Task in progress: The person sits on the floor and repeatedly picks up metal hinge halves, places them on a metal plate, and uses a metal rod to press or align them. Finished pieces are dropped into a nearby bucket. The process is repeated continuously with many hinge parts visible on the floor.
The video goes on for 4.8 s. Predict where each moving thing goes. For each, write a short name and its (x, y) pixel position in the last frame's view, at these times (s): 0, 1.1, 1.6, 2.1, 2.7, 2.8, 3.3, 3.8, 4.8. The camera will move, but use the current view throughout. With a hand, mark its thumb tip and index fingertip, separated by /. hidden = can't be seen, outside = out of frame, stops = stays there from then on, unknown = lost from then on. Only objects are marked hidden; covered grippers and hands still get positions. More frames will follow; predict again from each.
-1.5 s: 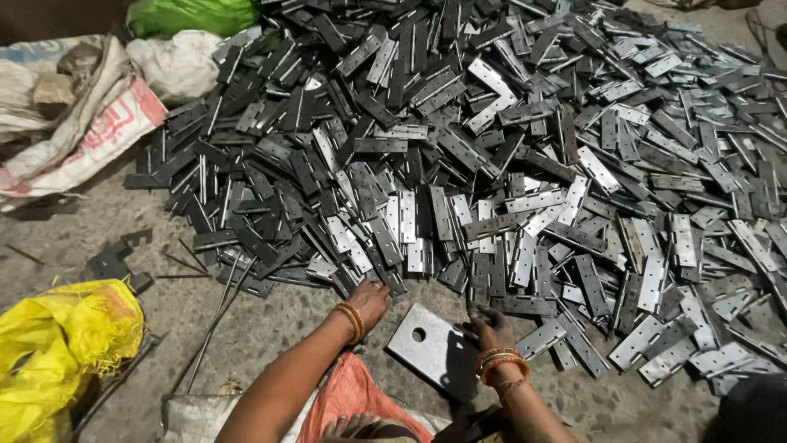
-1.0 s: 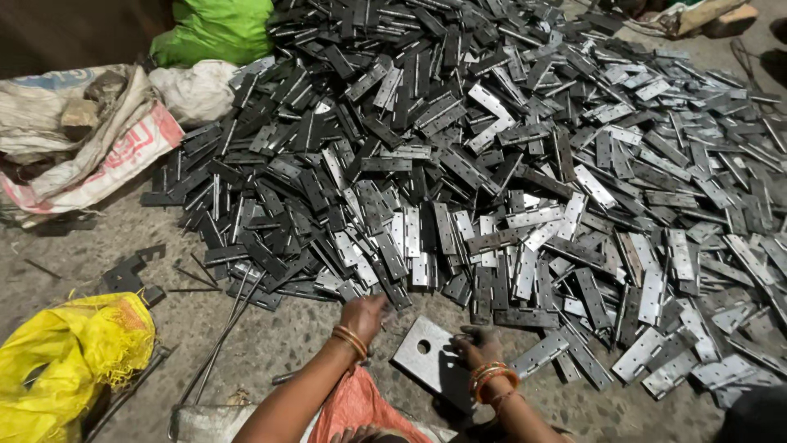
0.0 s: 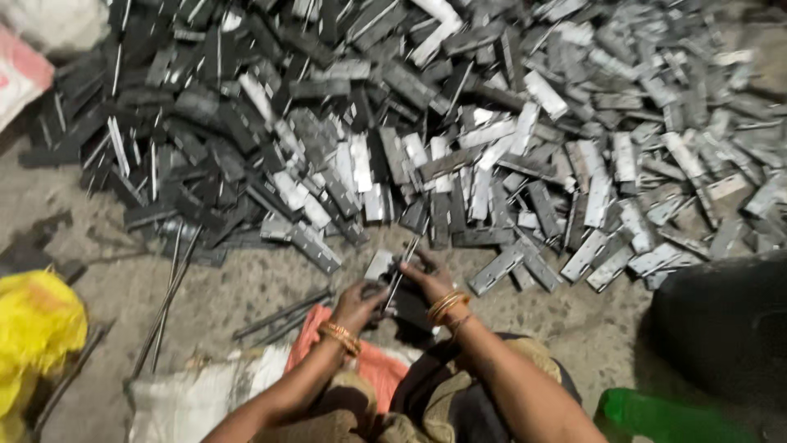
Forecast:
steel butt hinge: (401, 276) (423, 265) (438, 248) (432, 242) (436, 245) (437, 244) (438, 250) (434, 257) (411, 266)
steel hinge with protruding pin: (315, 249) (304, 239) (301, 263) (306, 271) (388, 252) (397, 235) (400, 230) (390, 247) hidden
left hand: (385, 289)/(385, 288) (340, 267)/(344, 260) (313, 260)/(303, 248) (302, 275)/(300, 276) (377, 266)/(377, 253) (381, 257)/(380, 245) (386, 257)/(382, 238) (381, 273)/(378, 249) (388, 289)/(385, 280)
right hand: (404, 267)/(409, 250) (415, 259)/(430, 255) (437, 239)/(439, 239) (431, 233)/(429, 237) (435, 236)/(427, 241) (434, 233)/(426, 236) (435, 239)/(428, 249) (427, 247)/(427, 259) (395, 268)/(410, 275)

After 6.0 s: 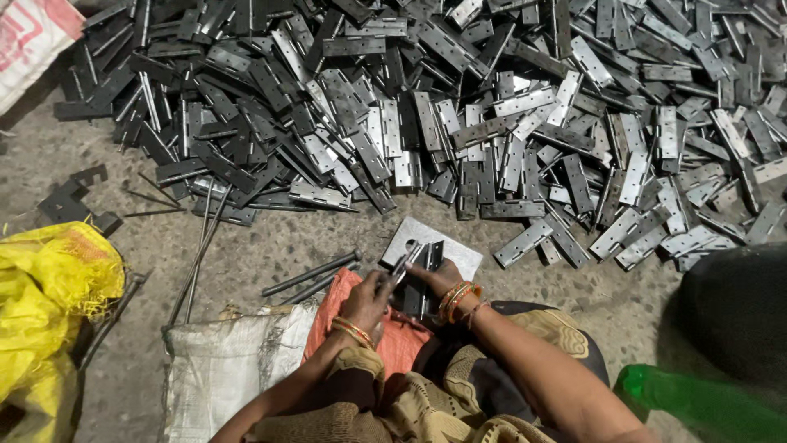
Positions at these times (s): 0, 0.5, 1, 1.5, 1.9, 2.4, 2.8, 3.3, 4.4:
steel butt hinge: (424, 273) (454, 244) (465, 235) (464, 233) (463, 230) (474, 226) (454, 239) (435, 243) (433, 236)
steel hinge with protruding pin: (401, 267) (377, 263) (353, 230) (343, 221) stops
dark steel butt hinge: (375, 193) (375, 193) (375, 193) (375, 193) (379, 177) (392, 153) (411, 227) (416, 229) hidden
left hand: (392, 281)/(388, 278) (366, 264)/(366, 284) (339, 242)/(334, 224) (393, 206)/(410, 191) (392, 205)/(396, 202) (398, 174)/(385, 164) (399, 247)/(393, 238) (415, 243)/(412, 240) (286, 282)/(295, 274)
right hand: (409, 268)/(418, 276) (455, 228)/(466, 239) (464, 227)/(466, 241) (461, 225)/(463, 234) (462, 222)/(463, 234) (474, 216)/(477, 227) (449, 229)/(454, 241) (434, 233)/(437, 237) (435, 226)/(434, 222)

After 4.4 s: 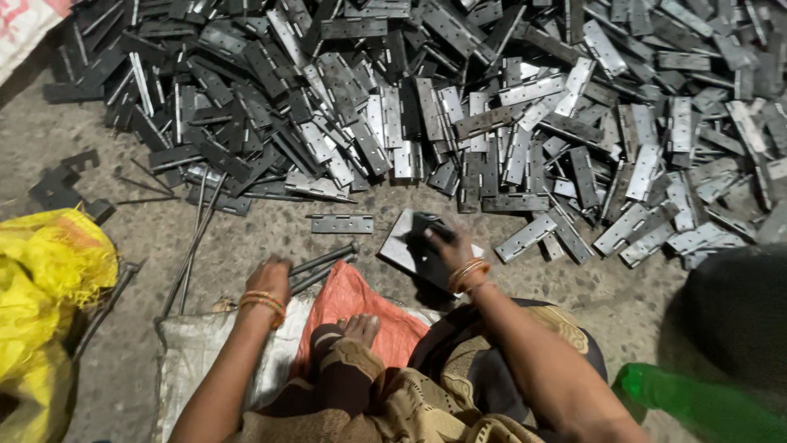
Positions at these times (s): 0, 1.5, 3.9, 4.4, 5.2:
steel butt hinge: (430, 231) (428, 238) (506, 226) outside hidden
thick metal rod with head: (314, 263) (421, 247) hidden hidden (311, 271)
left hand: (280, 276)/(290, 268) (397, 271)/(394, 266) unknown
right hand: (433, 222)/(432, 217) (422, 245)/(422, 229) (522, 229)/(516, 226) outside (584, 243)/(581, 227)

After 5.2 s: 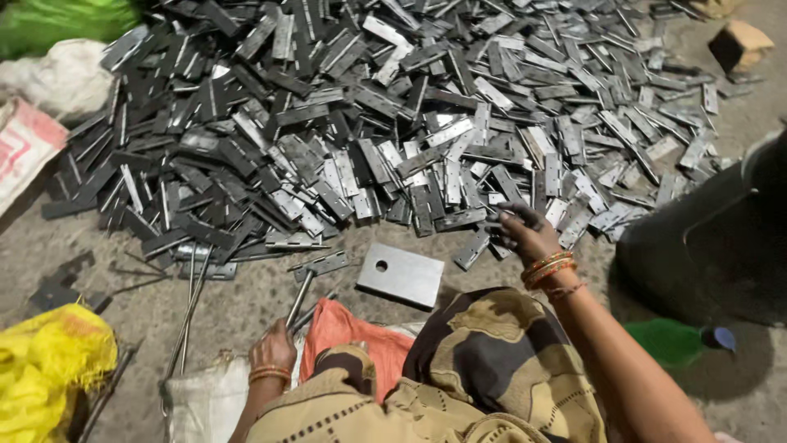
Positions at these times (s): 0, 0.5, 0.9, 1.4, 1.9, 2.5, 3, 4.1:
steel butt hinge: (333, 201) (333, 201) (333, 201) (336, 193) (333, 205) (340, 191) (393, 256) (407, 259)
thick metal rod with head: (299, 302) (301, 302) (311, 288) hidden hidden (309, 298) stops
left hand: (287, 328)/(282, 325) (292, 330)/(285, 322) (306, 309)/(290, 312) (360, 192)/(333, 193) (354, 213)/(340, 214) (356, 199)/(349, 194) (389, 269)/(383, 262) (394, 260)/(397, 261)
right hand: (503, 217)/(500, 207) (456, 232)/(453, 227) (448, 225)/(449, 222) (442, 223)/(443, 217) (432, 227)/(432, 221) (415, 254)/(417, 247) (403, 260)/(408, 266) (413, 249)/(413, 251)

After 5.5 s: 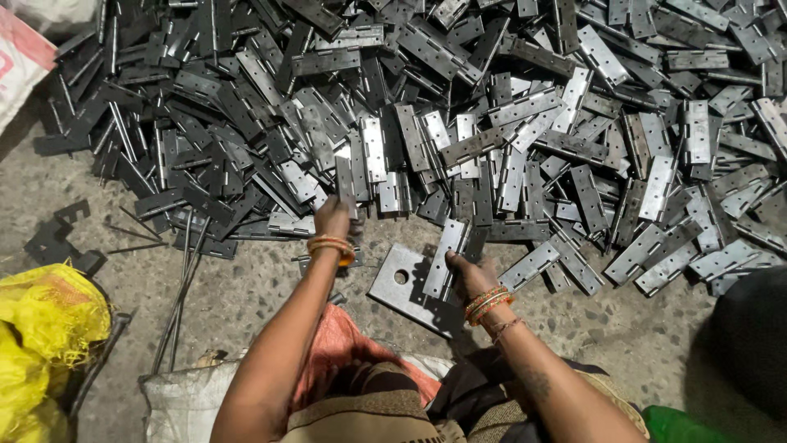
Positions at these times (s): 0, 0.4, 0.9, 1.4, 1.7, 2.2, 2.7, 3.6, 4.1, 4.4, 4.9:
steel butt hinge: (454, 260) (475, 253) (474, 258) (450, 276) (458, 267) (451, 272) (436, 271) (461, 257) (464, 256) (466, 255) (471, 255)
steel butt hinge: (344, 180) (341, 180) (406, 235) (419, 258) (439, 255) (430, 264) (419, 261) hidden hidden hidden hidden
dark steel butt hinge: hidden hidden (369, 221) (369, 221) (369, 221) (369, 221) (369, 221) (363, 203) (361, 228) (361, 251) (420, 264)
left hand: (349, 201)/(346, 197) (350, 195)/(353, 192) (389, 247)/(387, 237) (407, 289)/(401, 280) (425, 279)/(416, 271) (410, 274)/(409, 271) (397, 260)/(401, 261) (389, 231)/(361, 202) (358, 248)/(344, 231) (353, 241)/(354, 243) (395, 269)/(389, 263)
right hand: (449, 253)/(455, 267) (468, 250)/(470, 259) (468, 255)/(472, 261) (437, 264)/(446, 265) (436, 260)/(446, 265) (438, 270)/(444, 270) (441, 262)/(444, 260) (455, 254)/(454, 249) (460, 249)/(460, 249) (461, 251)/(463, 262) (465, 250)/(465, 257)

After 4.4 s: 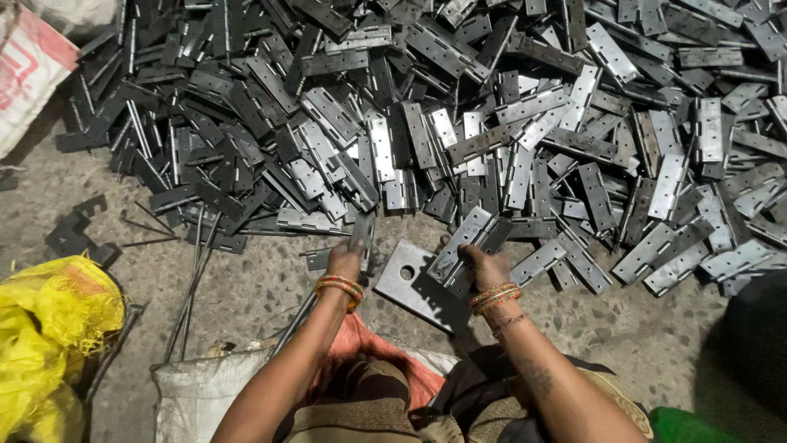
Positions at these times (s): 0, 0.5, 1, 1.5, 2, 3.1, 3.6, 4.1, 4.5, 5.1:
steel butt hinge: (470, 250) (475, 250) (455, 265) (458, 258) (444, 267) (441, 274) (449, 267) (449, 273) (444, 273) (437, 278)
dark steel butt hinge: (363, 239) (418, 248) (412, 241) (440, 248) (425, 254) hidden hidden hidden hidden hidden
thick metal rod with head: (293, 322) (293, 322) (293, 322) (293, 322) (293, 322) (293, 322) (307, 308) stops
left hand: (358, 236)/(360, 238) (399, 262)/(393, 257) (414, 271)/(407, 258) (427, 266)/(428, 263) (403, 258)/(407, 268) (405, 314)/(399, 289) (319, 306)/(312, 291) (308, 313)/(302, 302) (298, 320)/(299, 307) (297, 327)/(291, 319)
right hand: (464, 246)/(466, 257) (469, 245)/(468, 252) (448, 250)/(454, 264) (443, 250)/(449, 255) (440, 260)/(449, 254) (445, 259)/(443, 260) (438, 276)/(449, 264) (441, 287)/(450, 270) (438, 286)/(446, 262) (427, 288)/(429, 263)

